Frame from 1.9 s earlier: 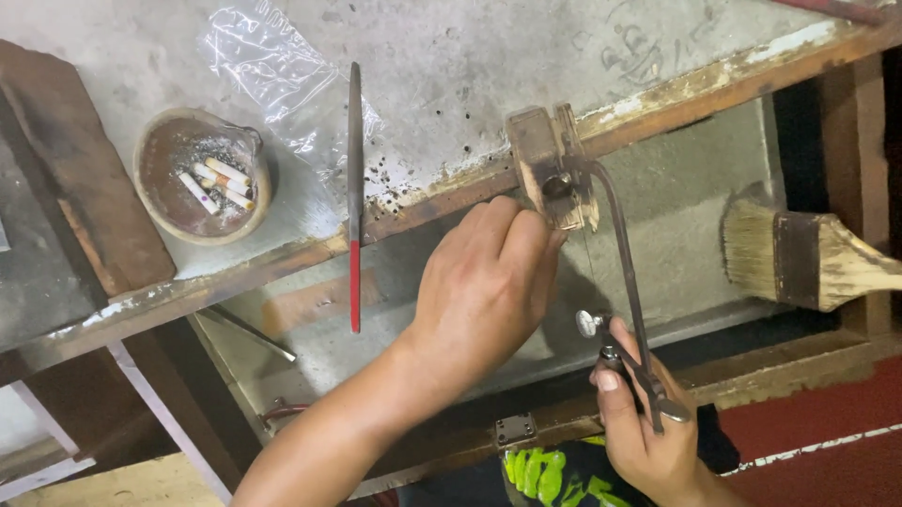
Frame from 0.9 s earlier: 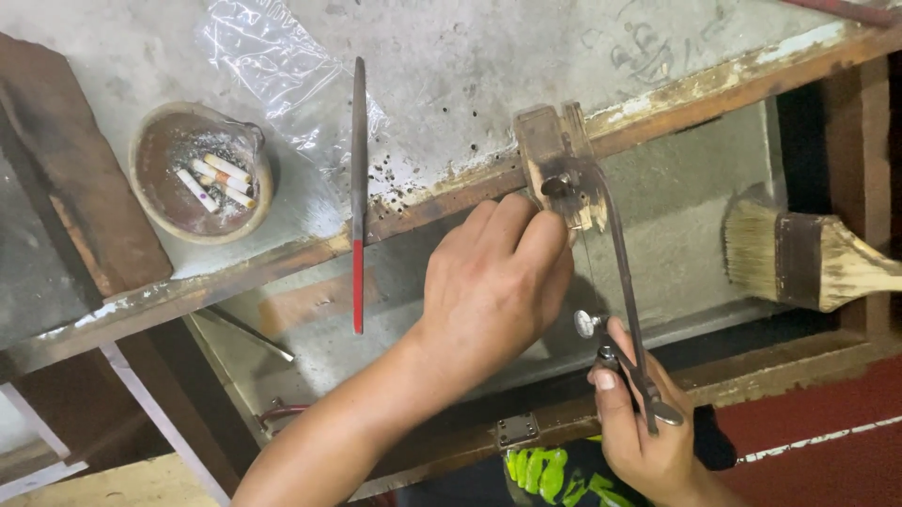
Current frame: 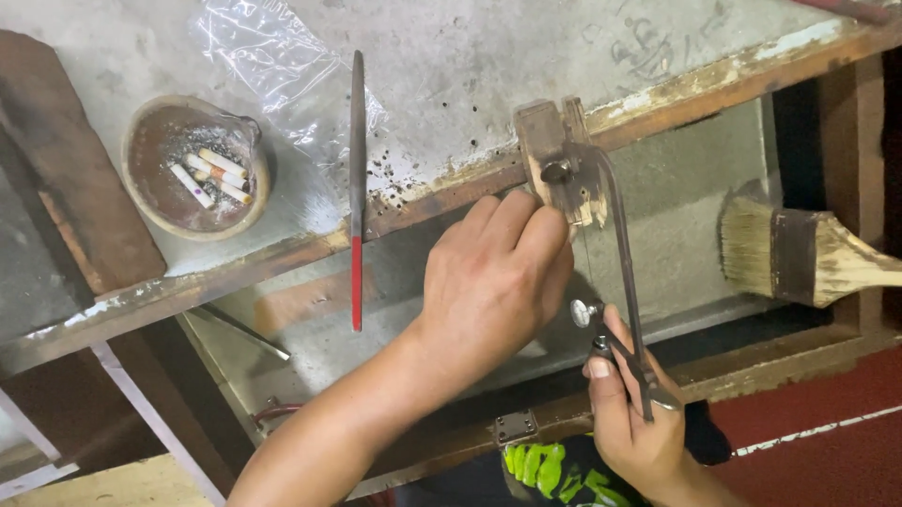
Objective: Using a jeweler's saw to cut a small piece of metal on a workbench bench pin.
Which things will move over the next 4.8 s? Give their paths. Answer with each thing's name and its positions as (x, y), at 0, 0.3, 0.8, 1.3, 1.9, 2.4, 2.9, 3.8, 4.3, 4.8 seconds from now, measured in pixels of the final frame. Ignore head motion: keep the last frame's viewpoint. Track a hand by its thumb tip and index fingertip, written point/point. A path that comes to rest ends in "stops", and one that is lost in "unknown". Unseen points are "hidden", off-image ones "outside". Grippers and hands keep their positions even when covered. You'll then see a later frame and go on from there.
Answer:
jeweler's saw: (622, 283) (621, 278) (639, 260) (630, 292) (629, 291) (631, 287) (633, 293) (625, 290) (621, 288) (617, 283)
right hand: (602, 368)/(612, 318) (601, 363)/(611, 312) (607, 356)/(619, 301) (610, 381)/(618, 328) (606, 380)/(618, 330) (609, 377)/(621, 323) (609, 380)/(625, 328) (603, 376)/(618, 325) (601, 373)/(614, 323) (599, 369)/(612, 317)

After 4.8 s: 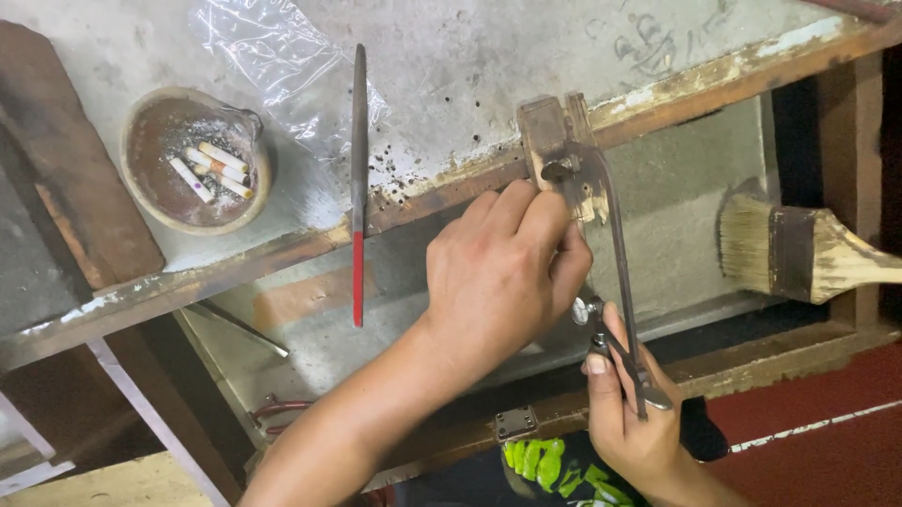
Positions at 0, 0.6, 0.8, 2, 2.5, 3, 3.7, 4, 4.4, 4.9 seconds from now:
jeweler's saw: (617, 280) (666, 291) (699, 281) (726, 347) (725, 346) (704, 337) (681, 341) (659, 339) (633, 339) (651, 342)
thin metal rod: hidden hidden (589, 292) hidden hidden hidden (613, 391) (616, 397) (616, 406) (602, 392)
left hand: (565, 226)/(540, 245) (565, 229)/(538, 247) (585, 298)/(583, 291) (639, 385)/(656, 397) (637, 387)/(653, 394) (635, 386)/(652, 393) (641, 411)/(641, 378) (647, 417)/(643, 386) (641, 422)/(650, 391) (625, 405)/(637, 378)
right hand: (599, 366)/(612, 314) (614, 372)/(631, 318) (621, 366)/(643, 306) (649, 472)/(623, 401) (647, 472)/(607, 422) (655, 478)/(609, 417) (660, 495)/(619, 504) (689, 499)/(658, 441) (687, 497)/(597, 446) (664, 487)/(595, 415)

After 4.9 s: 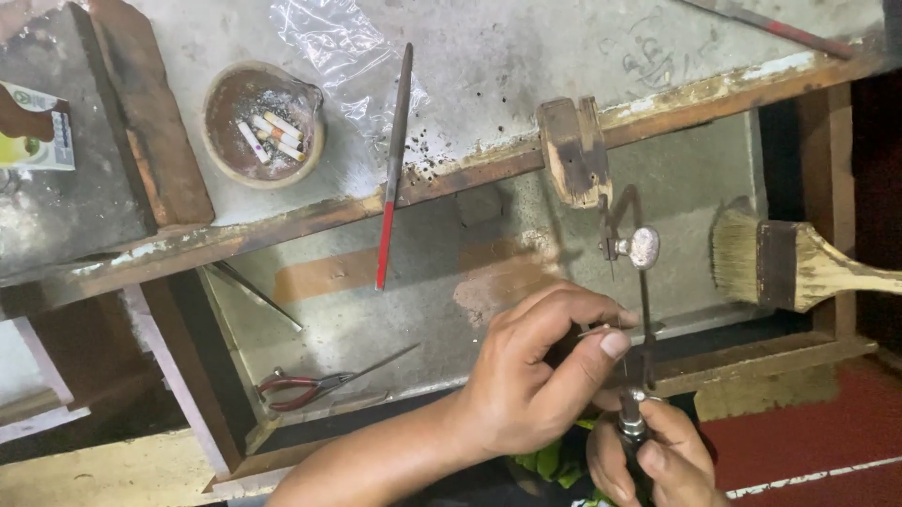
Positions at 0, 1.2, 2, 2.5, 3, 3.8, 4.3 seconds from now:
jeweler's saw: (643, 315) (678, 304) (638, 306) (631, 305) (629, 307) (632, 314) (620, 321)
thin metal rod: (596, 331) (589, 324) (595, 325) (590, 320) (596, 330) (538, 122) hidden
left hand: (616, 336)/(627, 322) (623, 338)/(631, 319) (622, 342)/(629, 328) (619, 334)/(621, 326) (620, 344)/(625, 329) (497, 155)/(515, 138) (520, 132)/(534, 83)
right hand: (649, 443)/(589, 384) (627, 431)/(604, 366) (645, 451)/(592, 376) (642, 448)/(589, 372) (641, 453)/(584, 378) (635, 433)/(600, 362) (621, 452)/(587, 374)

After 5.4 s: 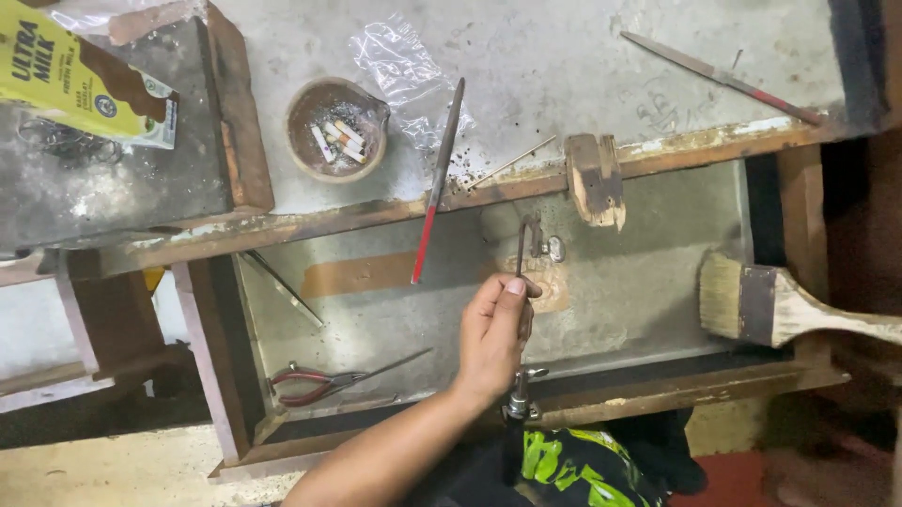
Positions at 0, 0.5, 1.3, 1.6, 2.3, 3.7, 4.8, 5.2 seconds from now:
jeweler's saw: (520, 321) (521, 321) (533, 315) (542, 314) (544, 322) (547, 326) (569, 314) (538, 292)
small red-handled pliers: hidden hidden (661, 323) (633, 335) (647, 344) (634, 342) (627, 307) (623, 315)
left hand: (514, 283)/(536, 294) (518, 284)/(540, 296) (522, 285)/(528, 295) (522, 290)/(523, 295) (527, 300)/(524, 298) (527, 305)/(529, 296) (546, 291)/(554, 309) (512, 277)/(515, 284)

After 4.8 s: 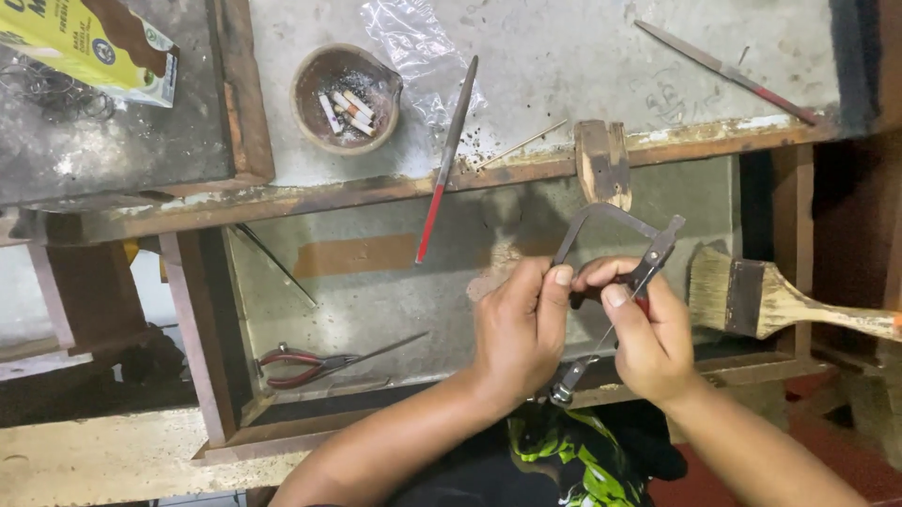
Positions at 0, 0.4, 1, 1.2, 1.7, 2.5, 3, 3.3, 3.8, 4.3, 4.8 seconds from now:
jeweler's saw: (578, 293) (547, 270) (555, 275) (555, 277) (565, 321) (546, 291) (634, 380) (643, 399) (647, 382) (632, 361) (641, 254)
small red-handled pliers: (634, 289) (628, 297) (641, 328) (658, 344) (641, 376) (610, 367) (588, 409) (597, 420) (594, 418) (590, 413) (584, 359)
left hand: (557, 268)/(562, 288) (523, 254)/(524, 262) (538, 272)/(534, 285) (548, 280)/(543, 297) (571, 278)/(586, 304) (526, 269)/(539, 262) (616, 351)/(606, 340) (657, 415)/(624, 359) (637, 364)/(632, 342) (635, 344)/(611, 330) (617, 253)/(589, 255)
right hand: (613, 287)/(591, 279) (604, 310)/(583, 293) (601, 346)/(591, 340) (620, 362)/(608, 355) (586, 385)/(584, 368) (594, 378)/(570, 335) (599, 435)/(572, 439) (605, 446)/(588, 457) (589, 400)/(585, 424) (565, 372)/(577, 414) (584, 370)/(554, 366)

